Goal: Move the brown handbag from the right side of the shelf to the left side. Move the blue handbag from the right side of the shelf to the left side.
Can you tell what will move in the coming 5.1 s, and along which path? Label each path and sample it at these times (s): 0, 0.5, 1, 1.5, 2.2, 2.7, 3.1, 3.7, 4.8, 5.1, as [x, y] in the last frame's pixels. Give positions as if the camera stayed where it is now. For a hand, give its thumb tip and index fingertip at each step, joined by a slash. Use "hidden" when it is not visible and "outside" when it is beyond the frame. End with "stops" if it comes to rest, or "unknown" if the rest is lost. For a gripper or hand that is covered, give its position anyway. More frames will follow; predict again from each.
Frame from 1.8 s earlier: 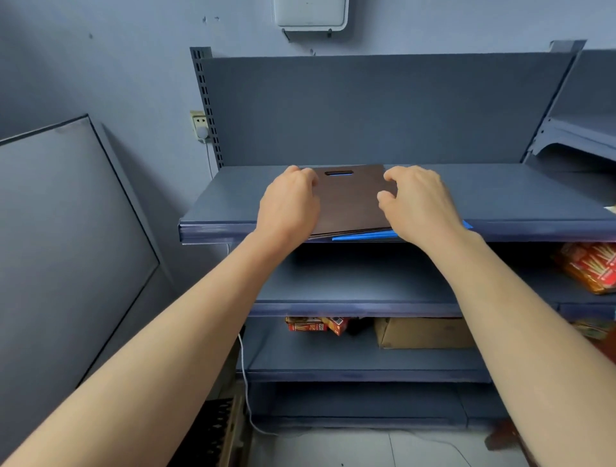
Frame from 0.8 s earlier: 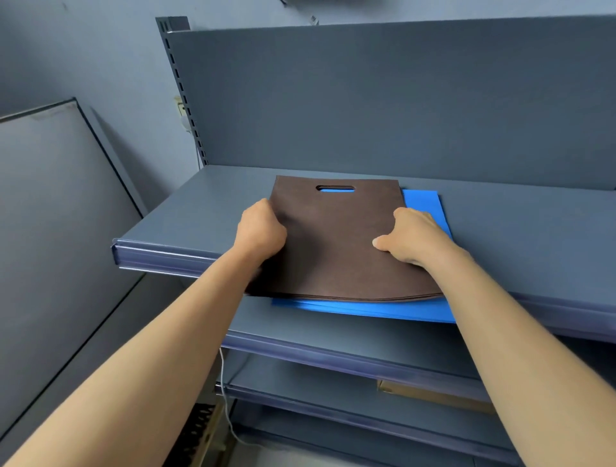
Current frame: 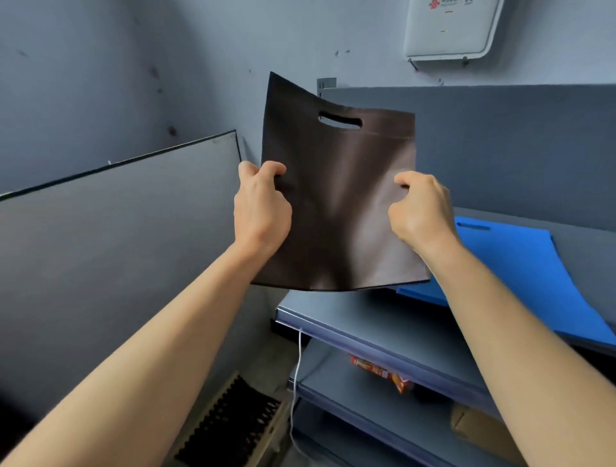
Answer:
brown non-woven bag: [337, 197] [92, 232] outside hidden hidden hidden hidden hidden hidden hidden
stack of blue bags: [510, 270] [510, 270] [510, 270] [510, 270] [510, 270] [510, 270] [510, 270] [510, 270] [469, 263] [414, 259]
left hand: [261, 192]/[278, 163] outside unknown
right hand: [411, 203]/[403, 173] [184, 226]/[175, 187] outside unknown

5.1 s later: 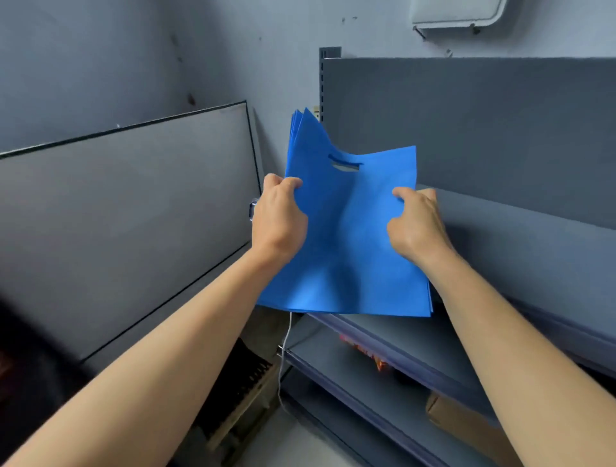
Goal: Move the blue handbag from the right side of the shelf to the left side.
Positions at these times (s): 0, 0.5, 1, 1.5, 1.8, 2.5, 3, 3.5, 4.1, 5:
stack of blue bags: [348, 231] outside hidden hidden hidden hidden hidden hidden hidden hidden
left hand: [280, 204]/[296, 175] outside unknown
right hand: [406, 218]/[400, 185] [22, 241]/[13, 212] unknown

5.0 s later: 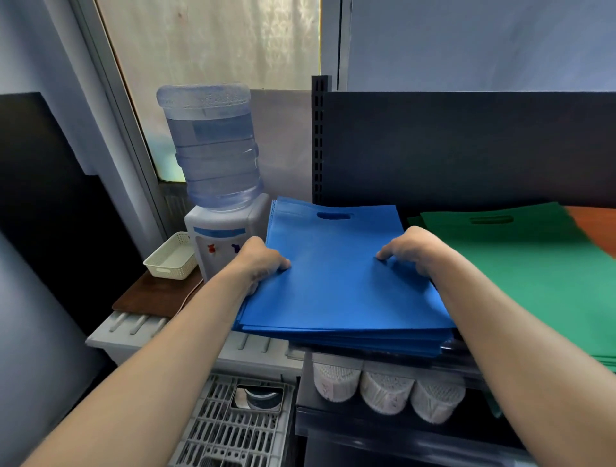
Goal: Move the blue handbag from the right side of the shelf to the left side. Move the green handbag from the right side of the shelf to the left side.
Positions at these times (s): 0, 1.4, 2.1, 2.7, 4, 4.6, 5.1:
stack of blue bags: [337, 268] [370, 164] [370, 167] [372, 156] [351, 260] stops
left hand: [291, 264]/[279, 257] [312, 148]/[292, 147] [312, 180]/[297, 173] [314, 170]/[296, 155] [308, 244]/[297, 242] [308, 247]/[293, 252] [408, 220]/[396, 216]
right hand: [374, 258]/[388, 252] [421, 167]/[453, 148] [419, 197]/[446, 163] [417, 193]/[449, 158] [395, 264]/[408, 248] [405, 265]/[409, 259] [467, 246]/[476, 245]

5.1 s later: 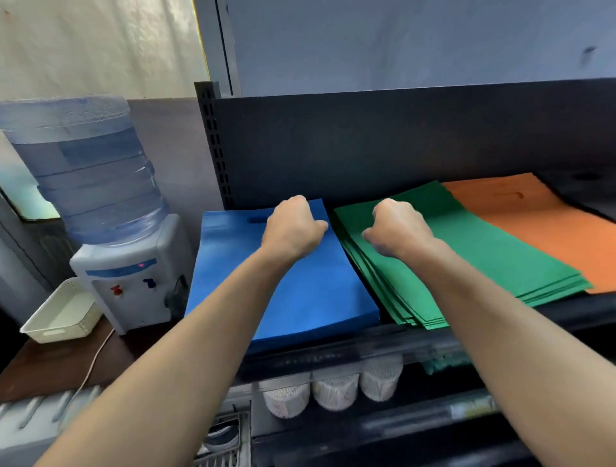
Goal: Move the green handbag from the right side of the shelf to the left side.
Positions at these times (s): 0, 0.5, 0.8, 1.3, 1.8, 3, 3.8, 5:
stack of green bags: [452, 252] [452, 252] [452, 254] [447, 250] [446, 246] [486, 141] [477, 153] [458, 185]
left hand: [321, 220]/[310, 219] [398, 249]/[392, 249] [411, 249]/[372, 246] [408, 249]/[374, 250] [409, 220]/[383, 212] [416, 134]/[390, 123] [408, 168]/[385, 155] [406, 169]/[390, 166]
right hand: [377, 234]/[384, 232] [466, 236]/[482, 232] [470, 246]/[485, 237] [462, 248]/[471, 233] [455, 236]/[471, 230] [504, 143]/[524, 114] [503, 168]/[525, 141] [490, 165]/[498, 149]

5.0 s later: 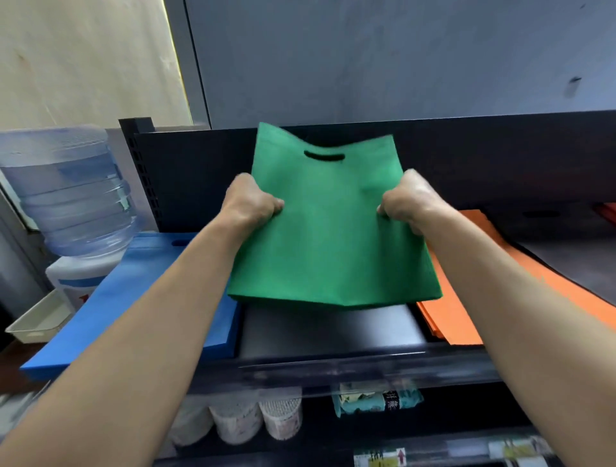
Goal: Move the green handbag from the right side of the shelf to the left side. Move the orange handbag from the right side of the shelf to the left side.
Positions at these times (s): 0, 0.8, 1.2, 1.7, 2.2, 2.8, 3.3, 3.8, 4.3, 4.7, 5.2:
stack of green bags: [329, 221] [323, 280] stops
stack of orange bags: [491, 274] [491, 274] [491, 274] [491, 274] [491, 274] [519, 272] [509, 263] [548, 166] [567, 173] [555, 175] [547, 172]
left hand: [286, 203]/[274, 200] [282, 273]/[268, 271] [268, 275]/[265, 273] [273, 265]/[269, 250] [409, 260]/[397, 259] [444, 264]/[423, 260] [447, 239]/[437, 232] [456, 157]/[432, 146] [476, 149]/[459, 152] [463, 165]/[450, 169] [457, 157]/[434, 155]
right hand: [382, 201]/[399, 185] [373, 266]/[377, 263] [375, 268]/[373, 267] [387, 255]/[376, 254] [452, 260]/[461, 260] [495, 274]/[516, 269] [483, 249]/[502, 239] [538, 159]/[553, 149] [567, 158]/[585, 137] [554, 184]/[577, 161] [552, 170]/[587, 141]

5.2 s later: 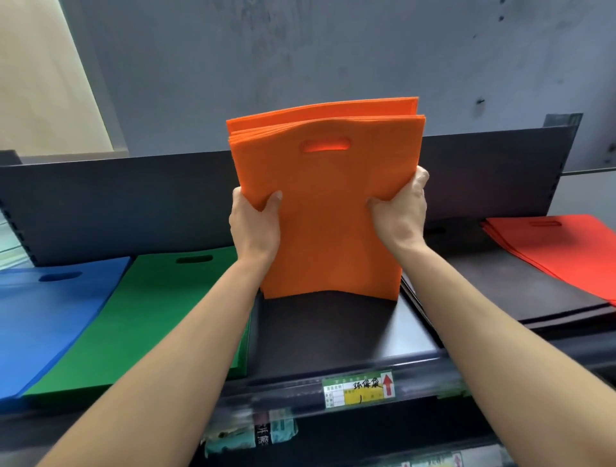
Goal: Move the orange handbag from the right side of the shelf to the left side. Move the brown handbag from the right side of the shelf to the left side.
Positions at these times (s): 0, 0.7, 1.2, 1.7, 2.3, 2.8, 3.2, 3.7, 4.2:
stack of orange bags: [327, 202] [325, 205] [325, 210] [328, 203] [326, 288] [325, 300] stops
left hand: [277, 187]/[262, 185] [279, 190]/[250, 184] [276, 200]/[263, 196] [279, 197]/[268, 195] [279, 257]/[273, 258] [273, 281]/[268, 278] [280, 281]/[269, 277] [276, 264]/[278, 259] [409, 264]/[408, 256]
right hand: [372, 196]/[400, 167] [358, 193]/[402, 163] [366, 201]/[399, 175] [384, 204]/[395, 186] [378, 250]/[381, 247] [378, 271]/[374, 272] [379, 269]/[374, 271] [385, 264]/[376, 261] [446, 266]/[452, 263]

